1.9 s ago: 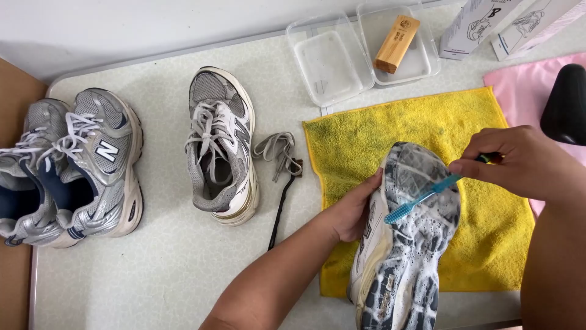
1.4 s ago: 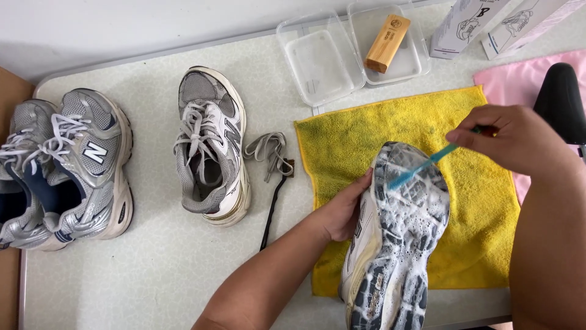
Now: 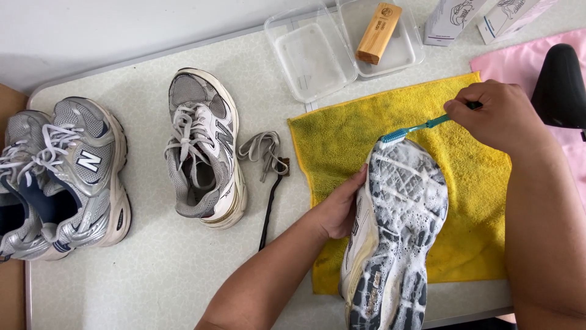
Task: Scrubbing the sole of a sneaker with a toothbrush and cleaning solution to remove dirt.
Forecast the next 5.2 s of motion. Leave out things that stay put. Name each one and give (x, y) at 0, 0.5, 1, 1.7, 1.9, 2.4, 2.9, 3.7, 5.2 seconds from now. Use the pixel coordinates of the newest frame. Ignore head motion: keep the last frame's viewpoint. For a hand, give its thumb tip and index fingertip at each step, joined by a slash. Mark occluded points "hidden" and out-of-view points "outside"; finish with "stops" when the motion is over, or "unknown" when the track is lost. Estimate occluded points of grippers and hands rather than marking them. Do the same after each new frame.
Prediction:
teal toothbrush: (428, 124) (430, 121) (417, 159) (423, 180) (423, 178) (418, 178) (424, 189) (430, 179) (423, 192)
right hand: (448, 105)/(455, 122) (453, 104)/(459, 122) (438, 131)/(448, 139) (438, 146)/(453, 150) (438, 146)/(455, 152) (435, 146)/(449, 153) (433, 162)/(449, 158) (440, 133)/(465, 143) (426, 150)/(432, 154)

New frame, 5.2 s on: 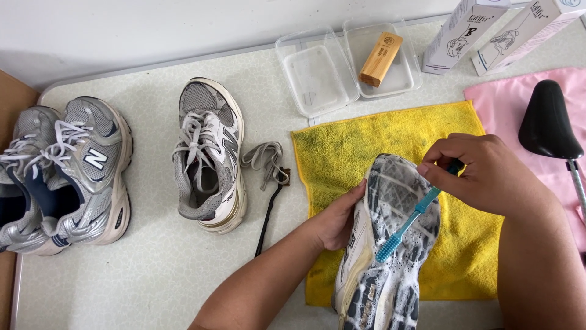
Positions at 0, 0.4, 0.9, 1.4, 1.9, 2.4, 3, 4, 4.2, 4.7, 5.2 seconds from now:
white sneaker with soapy dark sole: (389, 249) (389, 250) (389, 250) (389, 252) (388, 244) (384, 243) (374, 245) (362, 239) (361, 238) (370, 238) (376, 242)
teal toothbrush: (418, 209) (419, 209) (419, 210) (412, 213) (419, 222) (402, 224) (443, 220) (472, 167) (447, 174) (429, 190) (429, 193)
left hand: (365, 184)/(391, 199) (364, 185)/(389, 202) (364, 185)/(390, 200) (364, 183)/(392, 197) (363, 185)/(391, 206) (366, 186)/(384, 200) (361, 180)/(379, 181) (355, 178)/(377, 177) (357, 177)/(380, 173) (363, 184)/(387, 177) (360, 175)/(394, 185)
right hand: (422, 169)/(427, 173) (422, 168)/(427, 171) (423, 172)/(424, 172) (419, 176)/(422, 174) (428, 194)/(430, 187) (425, 216)/(418, 202) (483, 215)/(470, 192) (483, 156)/(453, 177) (470, 154)/(443, 177) (457, 166)/(434, 183) (454, 167)/(433, 187)

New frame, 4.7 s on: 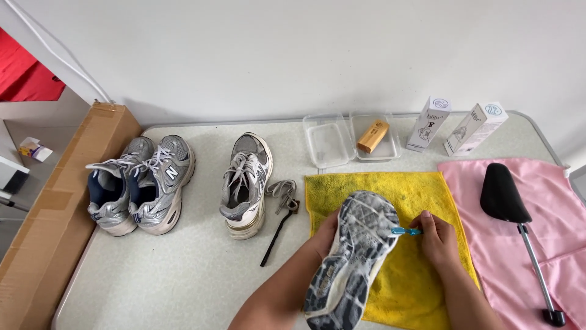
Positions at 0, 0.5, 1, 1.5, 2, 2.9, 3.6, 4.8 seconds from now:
white sneaker with soapy dark sole: (352, 258) (357, 262) (357, 262) (357, 261) (357, 261) (359, 263) (357, 266) (369, 260)
teal toothbrush: (406, 231) (407, 235) (406, 236) (403, 235) (403, 236) (391, 254) (411, 227) (400, 266)
left hand: (349, 212)/(369, 212) (347, 205)/(375, 219) (347, 206)/(374, 222) (348, 206)/(374, 221) (350, 211)/(373, 219) (351, 206)/(379, 225) (350, 206)/(376, 227) (355, 203)/(385, 224)
right hand: (426, 213)/(411, 227) (424, 214)/(411, 232) (423, 214)/(411, 231) (422, 213)/(410, 230) (421, 214)/(408, 228) (409, 228)/(405, 241) (446, 214)/(454, 239) (431, 237)/(441, 257)

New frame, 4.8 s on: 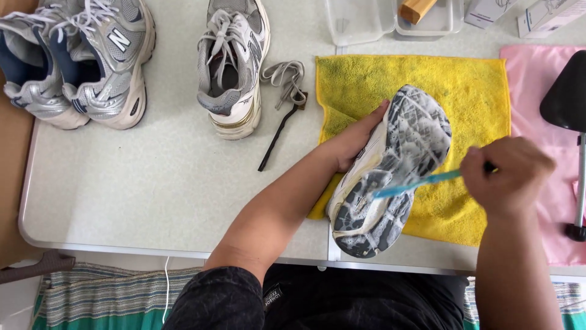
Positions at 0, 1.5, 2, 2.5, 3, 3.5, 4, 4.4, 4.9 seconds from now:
white sneaker with soapy dark sole: (390, 171) (403, 164) (404, 165) (402, 164) (402, 164) (402, 165) (398, 165) (397, 167) (387, 174)
teal toothbrush: (428, 181) (421, 229) (445, 211) (422, 232) (433, 241) (451, 233) (469, 232) (441, 245) (461, 229)
left hand: (387, 100)/(417, 130) (382, 97)/(407, 121) (383, 97)/(408, 118) (379, 98)/(406, 117) (380, 98)/(408, 116) (379, 98)/(406, 114) (378, 98)/(407, 119) (380, 97)/(409, 120) (381, 97)/(412, 116)
right hand: (482, 149)/(486, 175) (470, 186)/(485, 225) (487, 166)/(497, 188) (467, 188)/(466, 199) (478, 198)/(474, 206) (494, 192)/(492, 196) (510, 193)/(513, 196) (468, 201)/(477, 211) (483, 188)/(472, 185)

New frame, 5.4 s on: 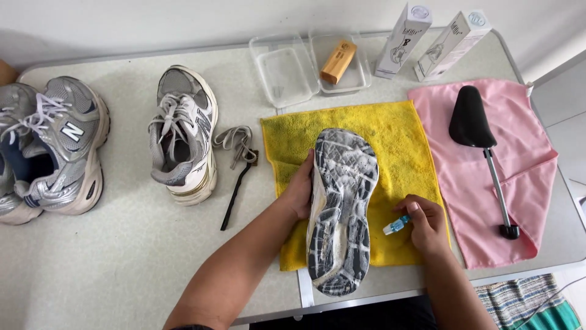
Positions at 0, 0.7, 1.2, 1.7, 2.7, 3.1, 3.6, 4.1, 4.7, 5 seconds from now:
teal toothbrush: (398, 224) (390, 228) (386, 227) (388, 165) (377, 135) (379, 142) (398, 146) (389, 156) (383, 159) (382, 158)
left hand: (314, 151)/(340, 158) (319, 137)/(324, 151) (318, 140)/(333, 152) (315, 142)/(349, 158) (321, 142)/(354, 154) (321, 142)/(360, 157) (323, 143)/(343, 154) (320, 150)/(343, 161) stops
right hand: (410, 201)/(394, 209) (406, 202)/(392, 214) (404, 201)/(393, 213) (400, 154)/(410, 154) (391, 122)/(412, 136) (395, 131)/(416, 145) (415, 146)/(403, 162) (409, 152)/(400, 171) stops

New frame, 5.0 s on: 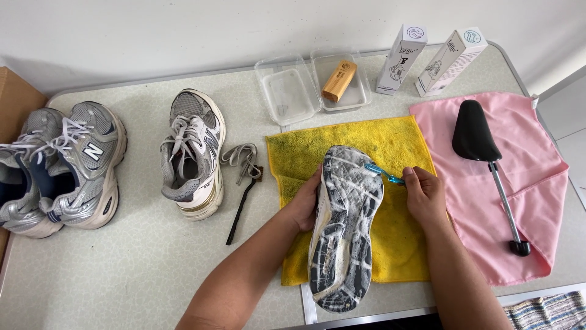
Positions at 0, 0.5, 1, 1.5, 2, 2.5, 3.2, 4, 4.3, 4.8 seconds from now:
teal toothbrush: (385, 173) (383, 174) (383, 175) (383, 175) (388, 174) (422, 182) (388, 192) (385, 192) stops
right hand: (409, 168)/(407, 189) (409, 168)/(405, 187) (408, 169)/(405, 187) (408, 169)/(406, 187) (408, 167)/(415, 190) (437, 167)/(425, 185) (406, 174)/(403, 191) (403, 178)/(418, 195) (405, 179)/(419, 194) (410, 173)/(428, 196)

